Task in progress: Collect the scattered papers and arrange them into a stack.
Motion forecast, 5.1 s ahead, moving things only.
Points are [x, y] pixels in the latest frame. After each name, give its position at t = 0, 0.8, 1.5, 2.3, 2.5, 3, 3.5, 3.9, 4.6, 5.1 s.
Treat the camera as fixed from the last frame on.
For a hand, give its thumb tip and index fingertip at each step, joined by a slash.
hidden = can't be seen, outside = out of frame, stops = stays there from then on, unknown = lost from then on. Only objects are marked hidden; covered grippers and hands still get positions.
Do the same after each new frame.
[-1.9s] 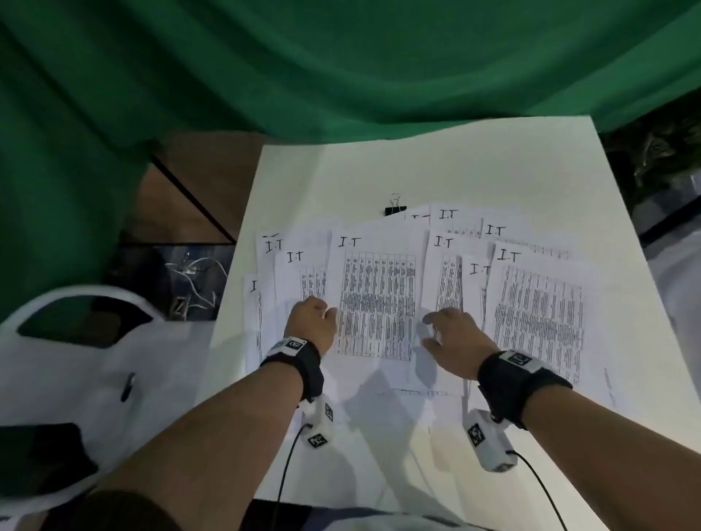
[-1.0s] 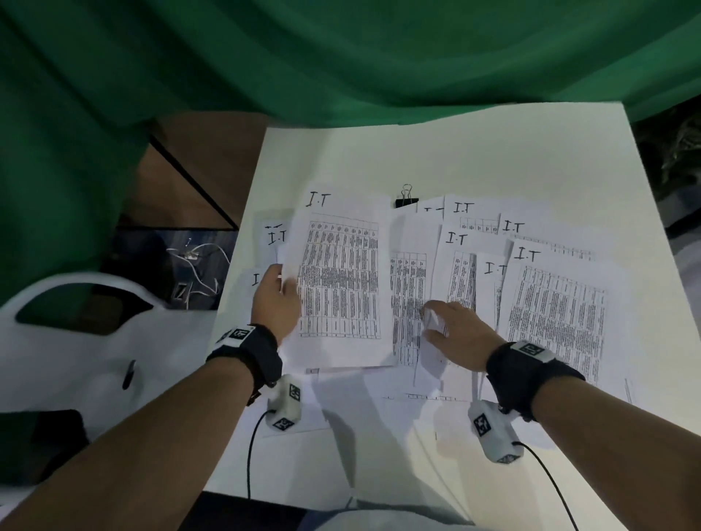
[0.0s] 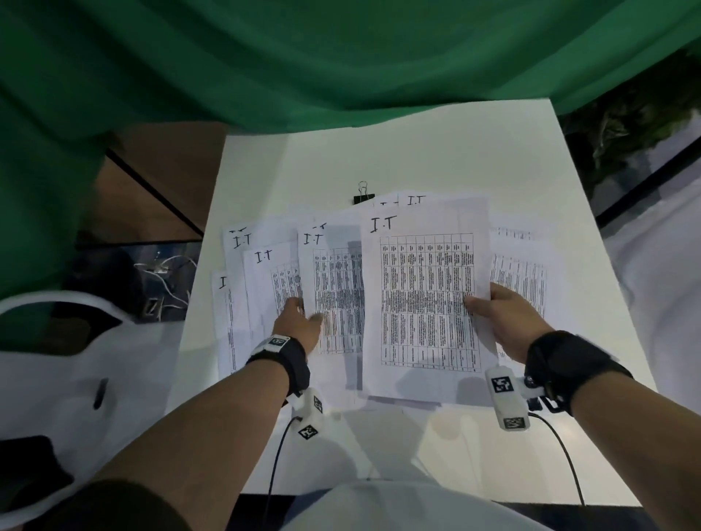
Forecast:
stack of printed papers: [427, 301] [445, 300] [403, 300] [407, 296] [405, 297] [415, 287] [367, 301] [358, 309] [358, 296] [320, 298]
printed sheet marked IT: [334, 298] [365, 279] hidden hidden hidden hidden hidden hidden hidden hidden
printed sheet marked IT: [520, 282] [520, 282] [520, 282] [532, 274] [526, 254] [419, 291] hidden hidden hidden hidden
printed sheet marked IT: [276, 290] [276, 290] [276, 290] [276, 290] [276, 290] [276, 290] [276, 290] [294, 299] [281, 274] [340, 291]
left hand: [320, 312]/[300, 300] [321, 286]/[324, 279] [365, 302]/[357, 295] [371, 303]/[361, 299] [371, 303]/[353, 299] [381, 282]/[373, 276] [300, 290]/[313, 321] [280, 338]/[265, 337] [223, 290]/[225, 291] [290, 310]/[281, 293]
right hand: [464, 300]/[463, 302] [454, 298]/[450, 296] [512, 327]/[562, 327] [572, 304]/[570, 295] [573, 283]/[566, 270] [464, 304]/[461, 311] [406, 316]/[407, 312] [394, 321]/[397, 316] [383, 308]/[389, 301] [359, 280]/[367, 293]

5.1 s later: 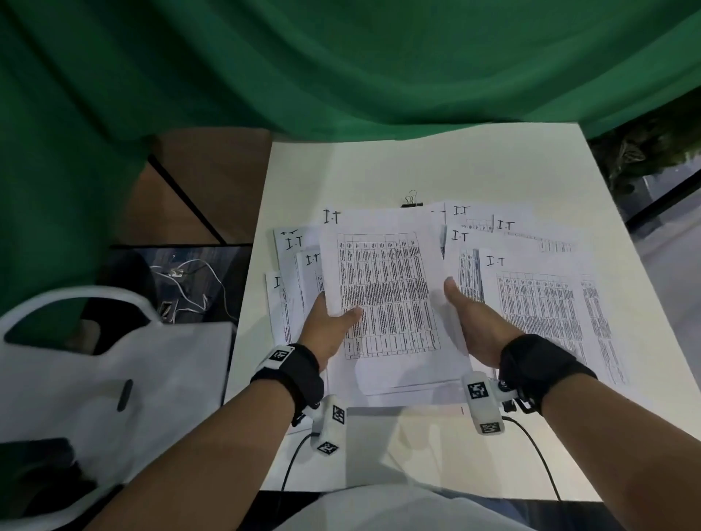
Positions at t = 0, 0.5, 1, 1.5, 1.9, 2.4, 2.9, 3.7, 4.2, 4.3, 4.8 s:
stack of printed papers: [386, 298] [419, 298] [432, 294] [494, 303] [482, 306] [467, 293] [452, 289] [503, 299] [415, 291] [404, 290] [389, 284]
printed sheet marked IT: [312, 279] [331, 307] [327, 288] [433, 302] hidden hidden hidden hidden hidden hidden hidden
printed sheet marked IT: [539, 309] [539, 309] [539, 309] [539, 309] [539, 309] [539, 309] [569, 279] [479, 289] hidden hidden hidden
printed sheet marked IT: [466, 268] [466, 268] [466, 268] [466, 268] [466, 268] [466, 268] [466, 268] [466, 268] [466, 268] [486, 305] [500, 287]
left hand: [360, 308]/[347, 292] [327, 336]/[306, 332] [286, 313]/[288, 306] [385, 299]/[379, 300] [445, 306]/[430, 293] [433, 298]/[424, 284] [419, 298]/[410, 288] [459, 289]/[442, 277] [376, 297]/[370, 287] [366, 297]/[362, 288] [350, 288]/[347, 279]
right hand: [439, 279]/[432, 294] [464, 317]/[460, 307] [477, 314]/[472, 305] [494, 318]/[484, 307] [547, 310]/[528, 323] [567, 364]/[602, 344] [630, 302]/[628, 300] [566, 305]/[551, 294] [523, 342]/[555, 325] [528, 344]/[550, 324] [562, 312]/[558, 326]

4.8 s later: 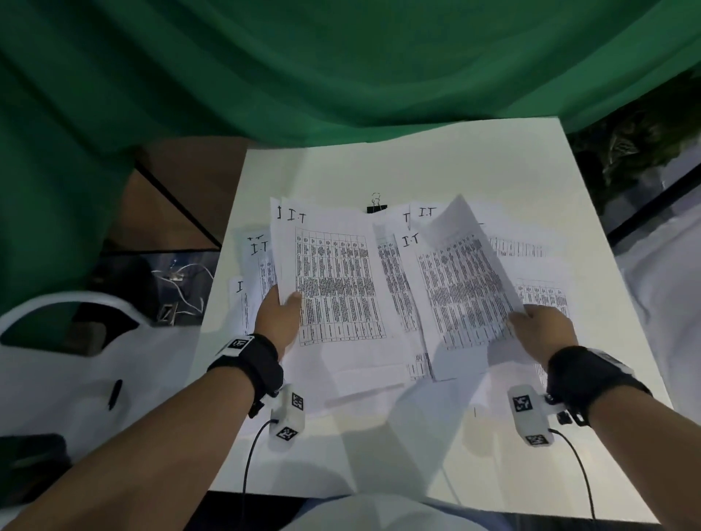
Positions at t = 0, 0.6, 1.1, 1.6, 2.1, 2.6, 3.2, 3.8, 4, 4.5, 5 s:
stack of printed papers: [337, 288] [328, 284] [345, 285] [304, 284] [292, 290] [295, 300] [331, 291] [375, 288] [380, 289] [371, 294] [389, 287]
printed sheet marked IT: [462, 290] [430, 226] [326, 280] hidden hidden hidden hidden hidden hidden hidden hidden
printed sheet marked IT: [399, 287] [399, 287] [399, 287] [399, 287] [393, 289] [400, 276] [395, 251] hidden hidden hidden hidden
printed sheet marked IT: [260, 279] [260, 279] [260, 279] [260, 279] [260, 279] [260, 279] [260, 279] [260, 279] [260, 279] [278, 301] [251, 281]
left hand: [295, 292]/[296, 284] [288, 289]/[292, 279] [297, 263]/[292, 267] [257, 283]/[259, 273] [246, 291]/[249, 283] [250, 298]/[253, 289] [310, 266]/[297, 264] [329, 282]/[329, 278] [293, 297]/[292, 303] [266, 345]/[257, 323] [219, 317]/[224, 315]
right hand: [516, 316]/[512, 331] [496, 246]/[487, 245] [399, 296]/[400, 302] [415, 316]/[448, 304] [424, 331]/[445, 317] [446, 309]/[449, 305] [435, 295]/[437, 285] [416, 309]/[412, 304] [418, 309]/[414, 301] [413, 311]/[408, 304] [426, 306]/[425, 302]

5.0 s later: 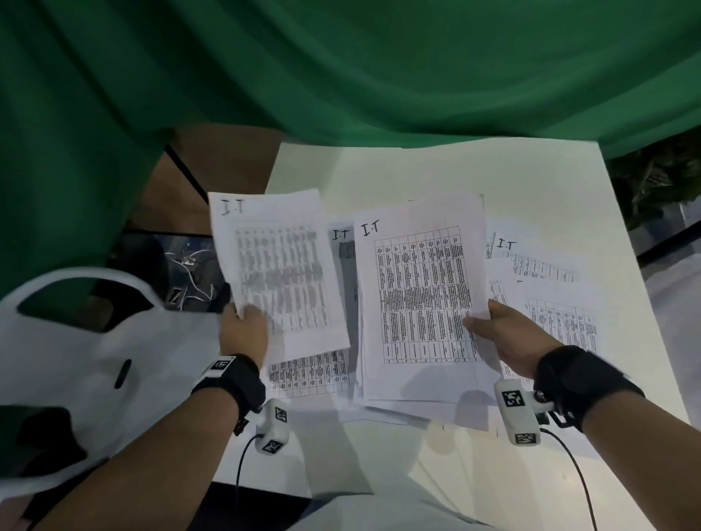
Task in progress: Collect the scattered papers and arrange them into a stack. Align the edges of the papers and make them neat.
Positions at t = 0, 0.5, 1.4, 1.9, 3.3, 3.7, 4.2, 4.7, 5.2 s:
stack of printed papers: [424, 298] [416, 298] [446, 262] [446, 281] [432, 299] [444, 297] [467, 294] [454, 305] [416, 310]
printed sheet marked IT: [282, 277] [420, 301] hidden hidden hidden hidden hidden hidden hidden
printed sheet marked IT: [307, 372] [307, 372] [307, 372] [307, 372] [304, 334] [313, 285] [451, 288] hidden hidden
left hand: [249, 310]/[253, 308] [368, 299]/[357, 296] [390, 287]/[381, 266] [386, 293]/[383, 267] [279, 356]/[261, 348] [268, 311]/[273, 304] [403, 291]/[400, 290] [428, 313]/[413, 296] [394, 320]/[384, 305]
right hand: [463, 322]/[459, 316] [458, 323]/[450, 311] [494, 287]/[497, 259] [491, 300]/[489, 271] [476, 319]/[472, 316] [487, 318]/[482, 310] [522, 320]/[514, 315] [548, 323]/[536, 333] [507, 380]/[546, 351]

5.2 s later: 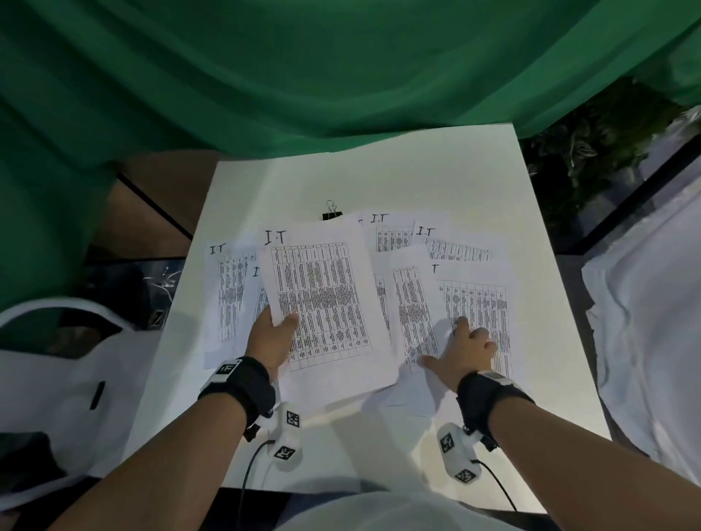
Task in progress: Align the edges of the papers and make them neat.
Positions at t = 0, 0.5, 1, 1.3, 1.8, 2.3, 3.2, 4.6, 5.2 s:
stack of printed papers: [320, 301] [303, 302] [316, 295] [313, 301] [320, 271] [368, 316] [343, 312] [345, 283] [329, 292]
printed sheet marked IT: [414, 312] [426, 306] [429, 275] [428, 256] [377, 275] hidden hidden hidden hidden
printed sheet marked IT: [254, 296] [254, 296] [254, 296] [254, 296] [254, 296] [254, 296] [255, 323] hidden hidden
left hand: [295, 313]/[291, 300] [279, 316]/[272, 305] [290, 310]/[288, 299] [288, 315]/[286, 306] [321, 275]/[322, 278] [336, 302]/[332, 291] [227, 324]/[228, 324] [305, 287]/[306, 273] [292, 293]/[288, 289]
right hand: [420, 359]/[458, 328] [477, 339]/[472, 333] [487, 281]/[483, 256] [486, 279]/[488, 253] [430, 333]/[426, 310] [414, 340]/[415, 341] [390, 328]/[382, 323] [395, 276]/[387, 272] [487, 378]/[529, 362]

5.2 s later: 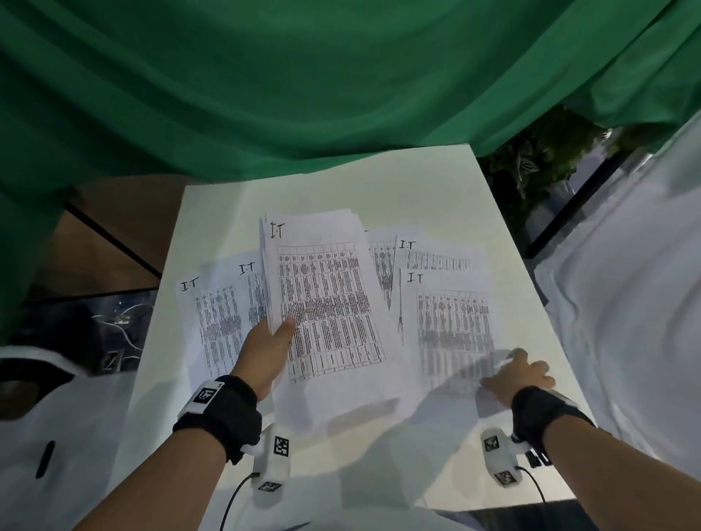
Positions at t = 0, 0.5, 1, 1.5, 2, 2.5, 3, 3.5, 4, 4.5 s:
stack of printed papers: [326, 310] [319, 321] [334, 317] [305, 313] [357, 304] [356, 271] [351, 281] [356, 275] [295, 316] [259, 335]
printed sheet marked IT: [455, 337] [462, 337] [419, 288] [368, 291] [357, 304] hidden hidden hidden hidden hidden
printed sheet marked IT: hidden hidden hidden hidden hidden [306, 350] [306, 350] [306, 350] [306, 350] [306, 333]
left hand: [291, 314]/[282, 310] [287, 323]/[267, 323] [299, 327]/[298, 320] [266, 291]/[272, 298] [308, 298]/[308, 285] [322, 293]/[314, 277] [302, 291]/[302, 280] [306, 292]/[302, 282] [257, 328]/[258, 322] [224, 346]/[222, 344]
right hand: [482, 378]/[516, 359] [511, 375]/[506, 367] [454, 327]/[443, 316] [414, 334]/[412, 338] [394, 314]/[408, 274] [391, 287]/[396, 259] [392, 294]/[394, 279] [388, 282]/[385, 269] [377, 327]/[391, 328] [382, 372]/[394, 341]

